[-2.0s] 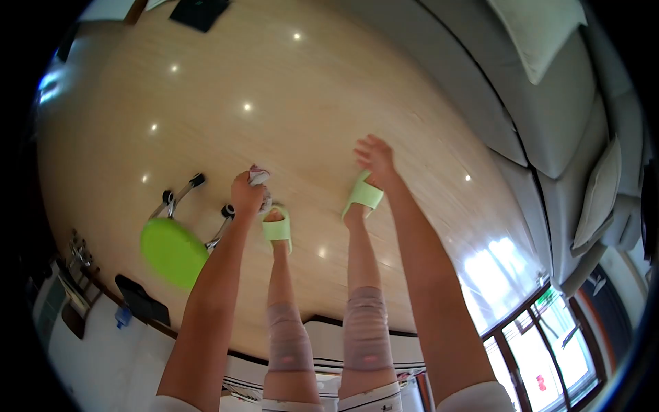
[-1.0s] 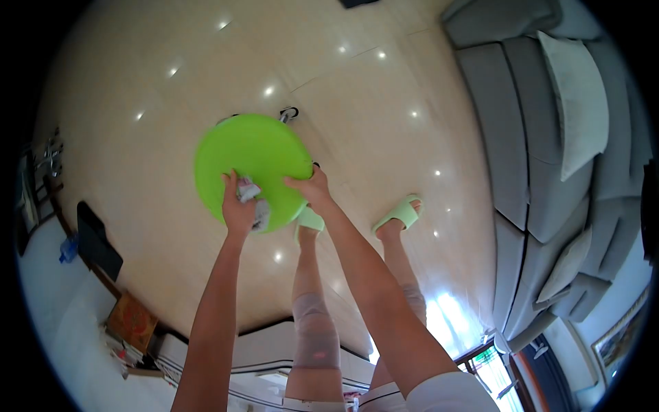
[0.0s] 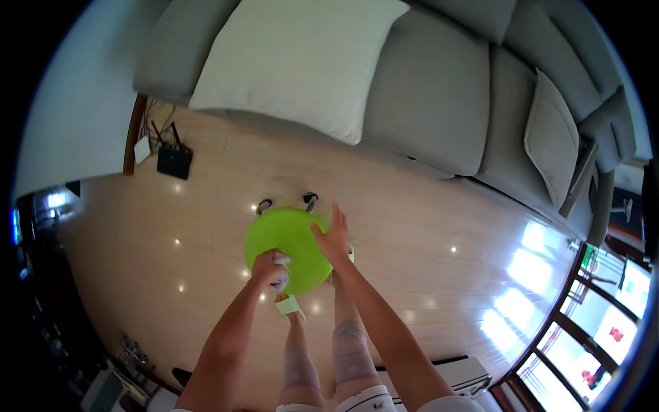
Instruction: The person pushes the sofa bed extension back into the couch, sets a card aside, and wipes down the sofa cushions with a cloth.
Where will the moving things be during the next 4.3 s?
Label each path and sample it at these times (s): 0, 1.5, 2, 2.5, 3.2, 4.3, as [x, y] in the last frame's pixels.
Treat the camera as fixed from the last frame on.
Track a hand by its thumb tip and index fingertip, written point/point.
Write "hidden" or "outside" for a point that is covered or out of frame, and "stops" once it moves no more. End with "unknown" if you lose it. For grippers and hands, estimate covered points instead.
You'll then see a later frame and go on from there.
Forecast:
white cloth with pink trim: [280, 270] [263, 97] [541, 124] [405, 88] outside outside
cream throw pillow: [299, 62] [304, 36] [557, 75] [582, 134] stops
left hand: [279, 267]/[281, 251] [268, 89]/[254, 57] [534, 122]/[541, 91] [402, 77]/[407, 64] outside outside
right hand: [312, 224]/[337, 201] [330, 92]/[357, 98] [590, 141]/[605, 160] [563, 154]/[564, 153] [352, 67]/[378, 56] [358, 71]/[380, 61]

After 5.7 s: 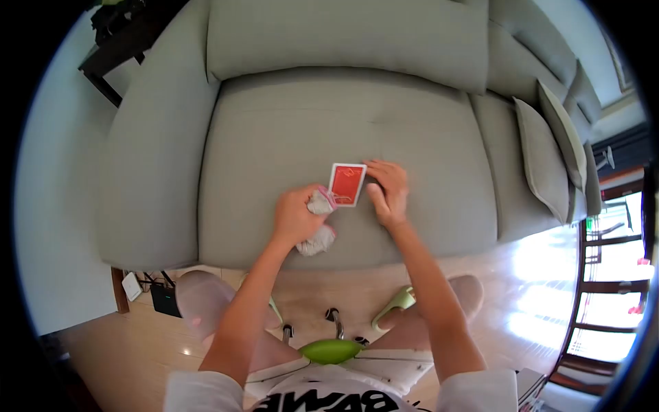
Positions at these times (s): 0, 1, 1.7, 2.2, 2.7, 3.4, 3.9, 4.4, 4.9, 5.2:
white cloth with pink trim: [319, 221] [395, 277] outside [477, 410] [468, 359] [349, 121] [314, 81] [342, 129] [466, 284] [389, 319]
red-backed playing card: [346, 184] [497, 409] outside outside hidden hidden hidden hidden hidden hidden
large gray sofa back cushion: [345, 31] [345, 31] [345, 31] [345, 31] [345, 31] [345, 31] outside [344, 12] [376, 55] [395, 129]
left hand: [323, 204]/[322, 191] [411, 262]/[409, 249] outside/[493, 409] [492, 406]/[494, 400] [487, 347]/[491, 333] [307, 143]/[309, 143] [278, 125]/[282, 125] [179, 122]/[182, 118] [183, 148]/[208, 142] [320, 300]/[313, 290]
right hand: [364, 181]/[365, 170] [489, 381]/[497, 382] outside [468, 397]/[465, 392] [469, 365]/[477, 341] [363, 91]/[361, 93] [324, 44]/[324, 63] [352, 85]/[353, 103] [498, 242]/[486, 258] [445, 278]/[432, 297]

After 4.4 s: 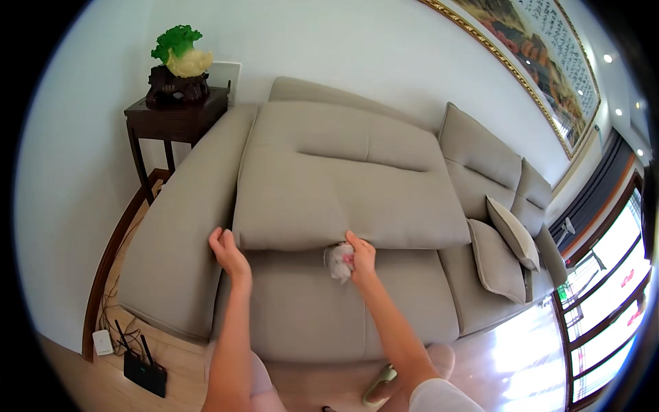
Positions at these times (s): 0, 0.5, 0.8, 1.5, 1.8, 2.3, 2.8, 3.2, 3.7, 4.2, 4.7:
white cloth with pink trim: [340, 261] [433, 356] [380, 379] [433, 311] [437, 318] [423, 355] [440, 367] [445, 374] [434, 324] [444, 240] [413, 304]
large gray sofa back cushion: [348, 175] [363, 206] [373, 254] [409, 277] [418, 279] [421, 291] [421, 291] [421, 291] [407, 279] [395, 280] [394, 291]
left hand: [224, 229]/[222, 226] [234, 252]/[246, 253] [331, 367]/[322, 364] [397, 323]/[395, 296] [398, 327]/[398, 297] [385, 331]/[385, 338] [420, 369]/[420, 358] [419, 351]/[421, 342] [392, 301]/[386, 285] [395, 303]/[389, 284] [377, 307]/[364, 281]
right hand: [349, 231]/[348, 243] [451, 322]/[444, 335] [415, 345]/[408, 360] [435, 341]/[430, 324] [436, 350]/[432, 337] [445, 370]/[450, 359] [459, 378]/[459, 374] [485, 343]/[477, 348] [414, 330]/[413, 305] [419, 232]/[423, 221] [367, 316]/[373, 293]

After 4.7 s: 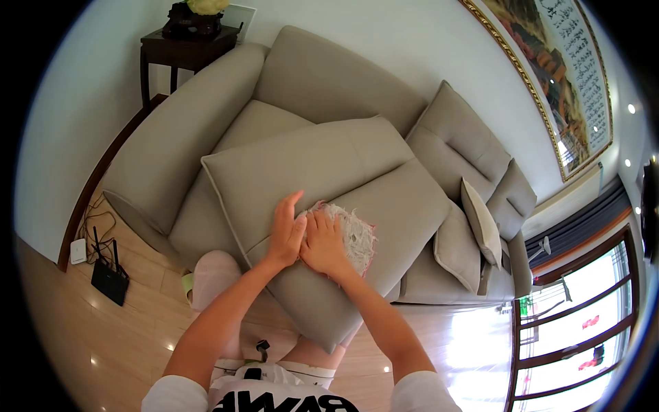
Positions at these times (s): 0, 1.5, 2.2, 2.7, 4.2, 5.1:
white cloth with pink trim: [345, 235] [378, 209] [388, 252] [421, 225] [389, 264] [407, 236]
large gray sofa back cushion: [324, 211] [331, 212] [351, 216] [362, 219] [367, 219] [367, 215]
left hand: [303, 217]/[299, 194] [312, 212]/[310, 193] [323, 235]/[319, 214] [325, 236]/[326, 213] [332, 242]/[329, 213] [337, 247]/[333, 215]
right hand: [300, 233]/[311, 216] [351, 202]/[359, 188] [382, 254]/[400, 237] [422, 218]/[434, 221] [393, 257]/[400, 259] [408, 215]/[430, 229]

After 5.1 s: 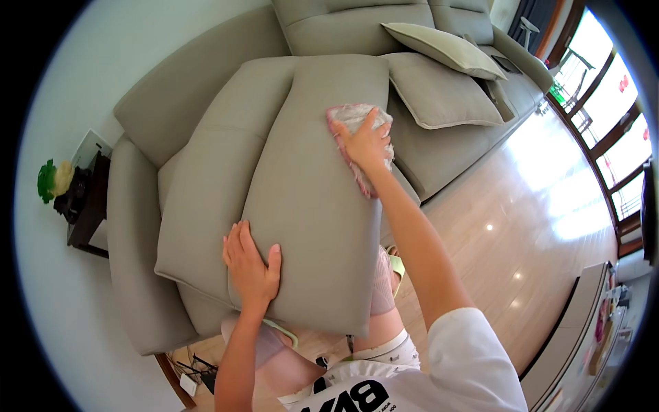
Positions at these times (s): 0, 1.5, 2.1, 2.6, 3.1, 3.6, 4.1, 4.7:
white cloth with pink trim: [360, 142] [332, 150] [334, 145] [325, 261] [374, 315] [350, 242] [411, 185] [391, 258]
large gray sofa back cushion: [276, 183] [264, 197] [275, 222] [264, 270] [272, 255] [279, 203] [286, 199] [290, 201]
left hand: [276, 247]/[244, 223] [174, 199]/[168, 206] [188, 280]/[200, 298] [211, 338]/[200, 336] [281, 321]/[274, 299] [287, 252]/[281, 230] [292, 247]/[286, 229] [295, 250]/[286, 233]
right hand: [335, 124]/[379, 109] [289, 152]/[321, 113] [302, 160]/[313, 116] [286, 295]/[271, 255] [350, 341]/[332, 321] [291, 258]/[302, 218] [406, 180]/[413, 178] [380, 244]/[394, 243]

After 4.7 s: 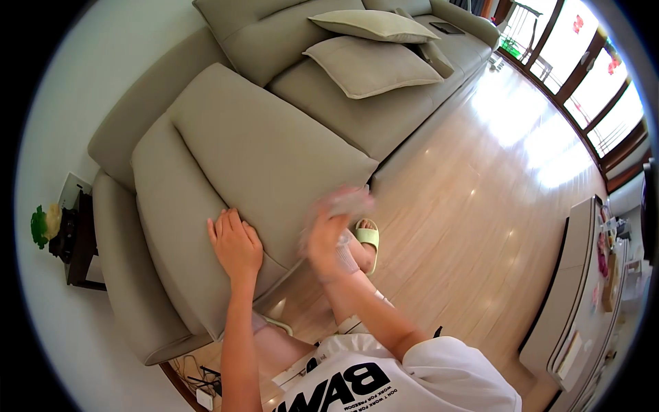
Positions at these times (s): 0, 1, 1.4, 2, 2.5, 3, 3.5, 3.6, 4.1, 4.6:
white cloth with pink trim: [338, 218] [292, 226] [329, 137] [295, 209] [197, 211] [197, 200] [211, 263] [212, 255] [179, 176] [220, 230]
large gray sofa back cushion: [237, 185] [225, 182] [217, 185] [211, 194] [184, 198] [186, 197] [197, 188] [200, 183] [218, 176] [211, 176]
left hand: [244, 223]/[235, 211] [251, 219]/[237, 206] [255, 217]/[239, 204] [235, 238]/[227, 221] [185, 271]/[171, 255] [185, 271]/[172, 257] [230, 261]/[203, 251] [233, 250]/[203, 240] [203, 164]/[186, 153] [246, 231]/[224, 206]
right hand: [321, 205]/[340, 206] [272, 243]/[281, 210] [311, 122]/[330, 119] [286, 246]/[267, 220] [180, 222]/[171, 193] [180, 212]/[180, 183] [216, 197]/[211, 189] [234, 165]/[233, 152] [240, 164]/[238, 148] [241, 168]/[238, 152]

